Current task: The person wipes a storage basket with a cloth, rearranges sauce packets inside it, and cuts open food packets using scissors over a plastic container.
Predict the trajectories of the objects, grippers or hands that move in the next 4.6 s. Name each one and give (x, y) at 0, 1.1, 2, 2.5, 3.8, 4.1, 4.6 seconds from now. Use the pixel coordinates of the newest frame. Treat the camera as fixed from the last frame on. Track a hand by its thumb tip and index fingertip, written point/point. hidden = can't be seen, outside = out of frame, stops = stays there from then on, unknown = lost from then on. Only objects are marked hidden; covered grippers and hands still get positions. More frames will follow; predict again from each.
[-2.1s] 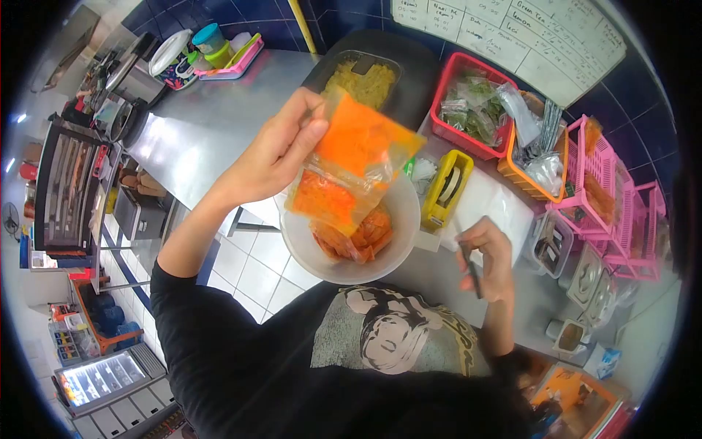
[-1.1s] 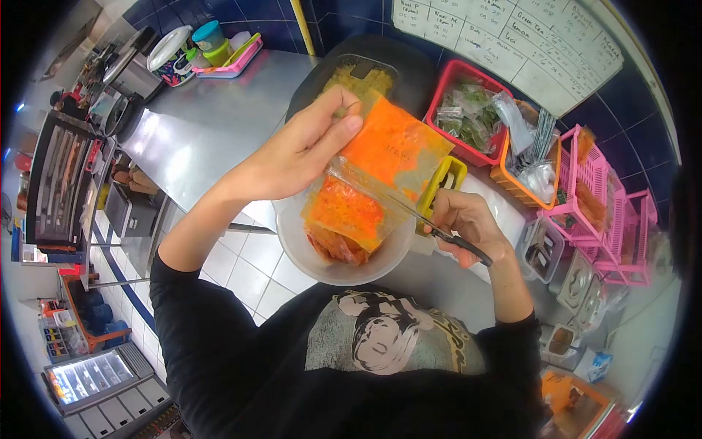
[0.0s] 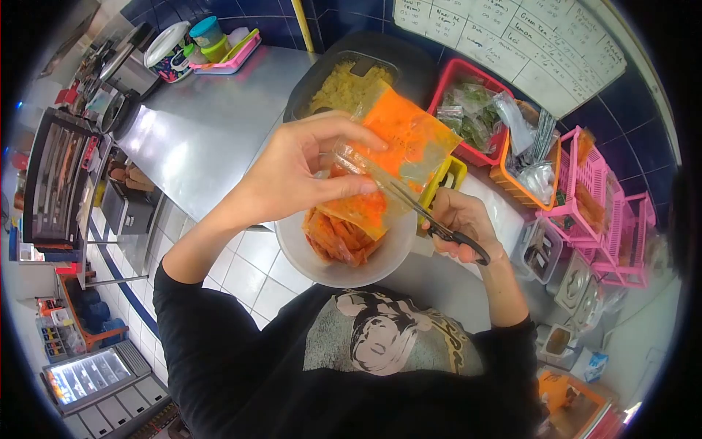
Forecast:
black-handled scissors: (428, 219) (424, 219) (408, 227) (407, 231) (579, 278) (586, 297) (581, 288)
orange sauce twin packet: (389, 165) (388, 164) (393, 192) (408, 208) (618, 172) (596, 162) (583, 170)
left hand: (366, 185)/(378, 150) (363, 187)/(380, 154) (375, 214)/(394, 183) (396, 234)/(414, 199) (618, 162)/(620, 159) (606, 154)/(607, 151) (592, 169)/(598, 171)
right hand: (465, 259)/(434, 224) (428, 251)/(435, 196) (433, 257)/(407, 172) (441, 264)/(403, 183) (589, 299)/(580, 267) (592, 314)/(585, 295) (589, 302)/(578, 290)

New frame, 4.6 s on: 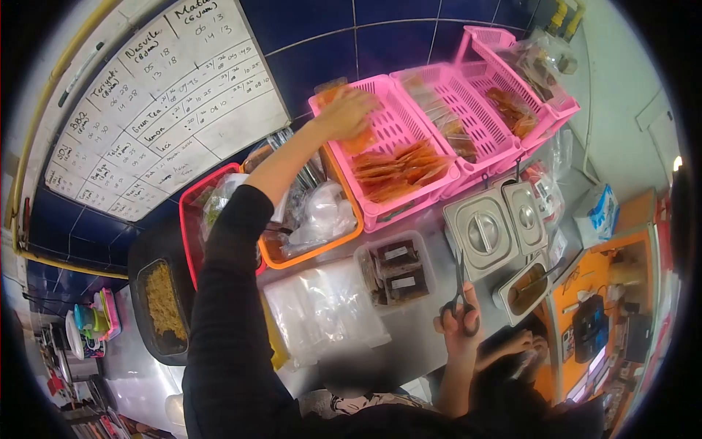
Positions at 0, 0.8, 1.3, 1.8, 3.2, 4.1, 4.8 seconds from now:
black-handled scissors: (460, 294) (451, 294) (327, 370) (259, 366) (267, 365) (248, 386) outside
orange sauce twin packet: (355, 134) (344, 121) hidden hidden hidden hidden hidden
orange sauce twin packet: hidden hidden hidden hidden (215, 407) (177, 429) outside
left hand: (364, 118)/(372, 108) (347, 132)/(359, 127) (139, 392)/(137, 381) (219, 424)/(221, 418) (234, 421)/(232, 418) (162, 425)/(162, 423) outside
right hand: (481, 312)/(464, 288) (467, 313)/(455, 289) (334, 391)/(332, 352) (265, 382)/(256, 350) (276, 375)/(271, 365) (248, 396)/(247, 371) outside/(214, 435)

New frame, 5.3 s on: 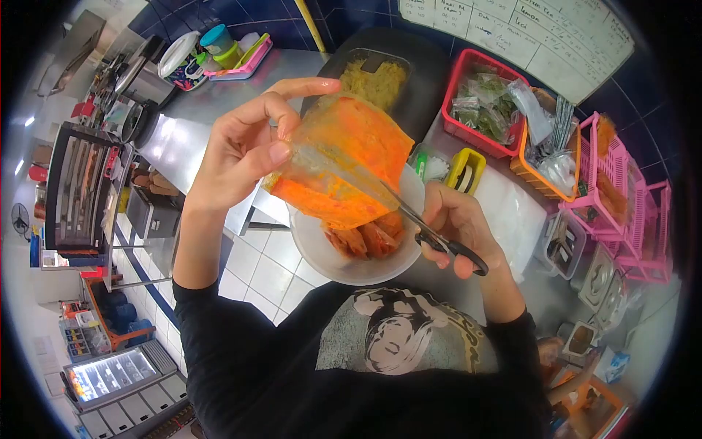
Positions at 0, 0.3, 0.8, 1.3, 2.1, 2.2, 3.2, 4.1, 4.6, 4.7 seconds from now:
black-handled scissors: (426, 229) (425, 230) (409, 230) (413, 225) stops
orange sauce twin packet: (342, 160) (349, 164) (334, 190) (348, 174) (344, 176) (343, 174) (345, 179) (356, 190) stops
left hand: (289, 144)/(280, 143) (297, 156)/(286, 150) (304, 155)/(303, 140) (326, 176)/(334, 145) (325, 176)/(334, 140) (324, 176)/(331, 139) (321, 175)/(334, 143) (333, 193)/(343, 159) (339, 201)/(354, 168) (341, 203)/(356, 170)
right hand: (469, 282)/(430, 221) (461, 280)/(431, 224) (433, 284)/(425, 222) (449, 261)/(421, 218) (455, 256)/(424, 223) (458, 256)/(421, 227) (457, 252)/(428, 229) (451, 264)/(427, 229) (441, 262)/(433, 204) (439, 262)/(433, 202)

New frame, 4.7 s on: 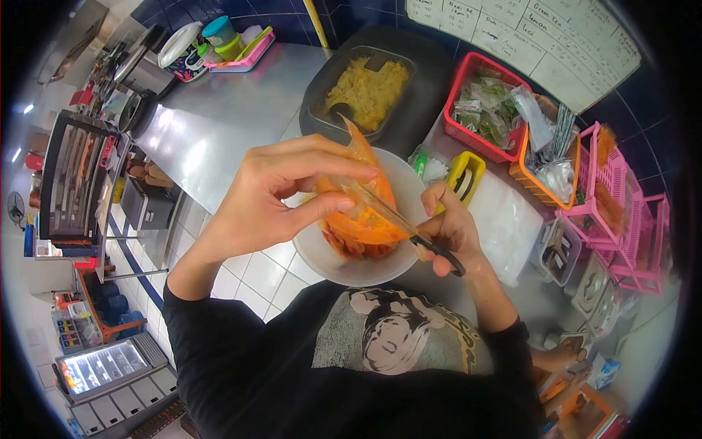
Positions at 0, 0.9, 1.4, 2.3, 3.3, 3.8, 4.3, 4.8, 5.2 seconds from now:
black-handled scissors: (416, 233) (417, 244) (427, 240) (554, 248) (613, 179) (608, 175) (611, 161) (629, 167) (621, 184)
orange sauce twin packet: (362, 195) (380, 229) (400, 222) (543, 235) (620, 132) (604, 119) (608, 133) (614, 164) (604, 178)
left hand: (343, 204)/(359, 171) (367, 231)/(392, 200) (383, 209)/(388, 197) (541, 206)/(552, 214) (619, 107)/(617, 104) (605, 101)/(603, 99) (610, 117)/(608, 116) (625, 159)/(624, 154) (616, 171)/(614, 166)
right hand: (440, 268)/(434, 206) (414, 260)/(431, 207) (431, 264)/(443, 206) (571, 277)/(560, 228) (610, 185)/(616, 187) (604, 179)/(606, 180) (614, 159)/(614, 156) (626, 162)/(625, 161) (616, 180)/(619, 179)

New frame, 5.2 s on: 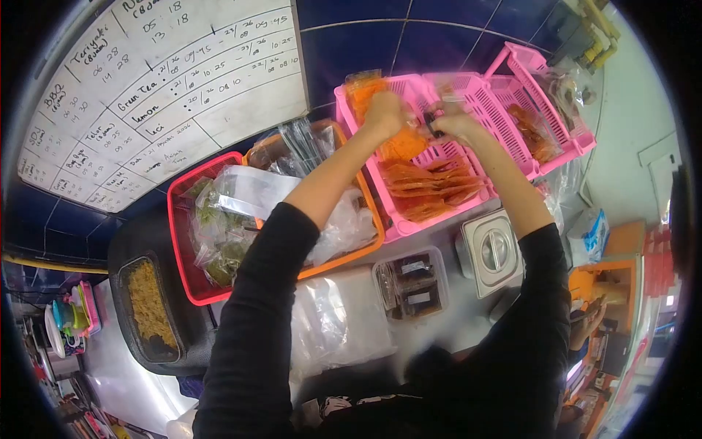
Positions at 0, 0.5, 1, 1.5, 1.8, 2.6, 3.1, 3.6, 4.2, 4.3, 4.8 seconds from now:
black-handled scissors: (432, 121) (415, 127) (403, 120) (389, 109) (395, 99) (221, 285) outside (170, 410) (264, 400) (268, 397) (303, 398)
orange sauce twin packet: (403, 143) (395, 139) (383, 130) (370, 109) (372, 111) hidden hidden hidden hidden hidden hidden
red-orange sauce twin packet: hidden hidden hidden hidden hidden hidden hidden hidden hidden (218, 434) outside
left hand: (410, 115)/(404, 110) (381, 122)/(380, 110) (364, 114)/(366, 109) (355, 102)/(357, 90) (326, 125)/(329, 107) outside outside outside outside outside outside
right hand: (419, 127)/(425, 114) (409, 146)/(417, 126) (397, 145)/(407, 124) (380, 128)/(394, 102) (377, 122)/(392, 107) (221, 317)/(221, 259) outside (165, 416)/(157, 394) (256, 407)/(256, 383) (260, 404)/(260, 380) (297, 406)/(293, 382)

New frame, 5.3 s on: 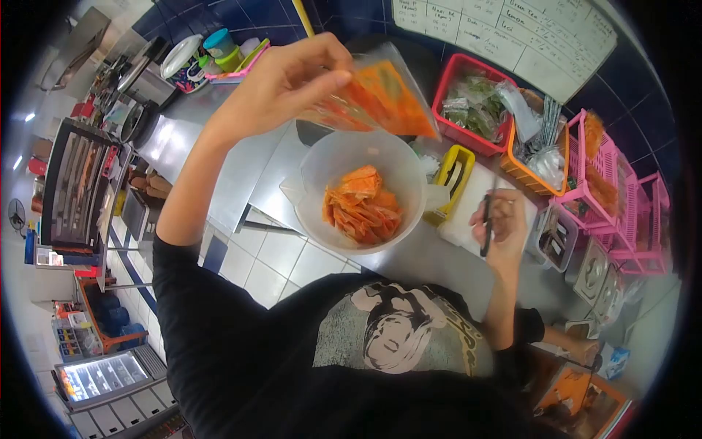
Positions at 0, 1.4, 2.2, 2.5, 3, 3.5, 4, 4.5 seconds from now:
black-handled scissors: (488, 214) (445, 176) (426, 178) (424, 181) (417, 180) (412, 176) (413, 185) (411, 191)
red-orange sauce twin packet: (373, 99) (383, 108) (364, 103) (363, 103) (369, 112) (369, 114) (379, 137) (386, 142)
left hand: (348, 86)/(342, 83) (374, 56)/(367, 63) (365, 133)/(381, 79) (361, 134)/(384, 75) (363, 139)/(387, 84) (370, 145)/(393, 85) (381, 158)/(410, 101) (387, 171)/(415, 120)
right hand: (474, 221)/(491, 194) (489, 216)/(450, 181) (451, 222)/(437, 183) (428, 223)/(438, 187) (433, 225)/(431, 183) (446, 217)/(423, 178) (448, 220)/(419, 181) (427, 230)/(437, 172)

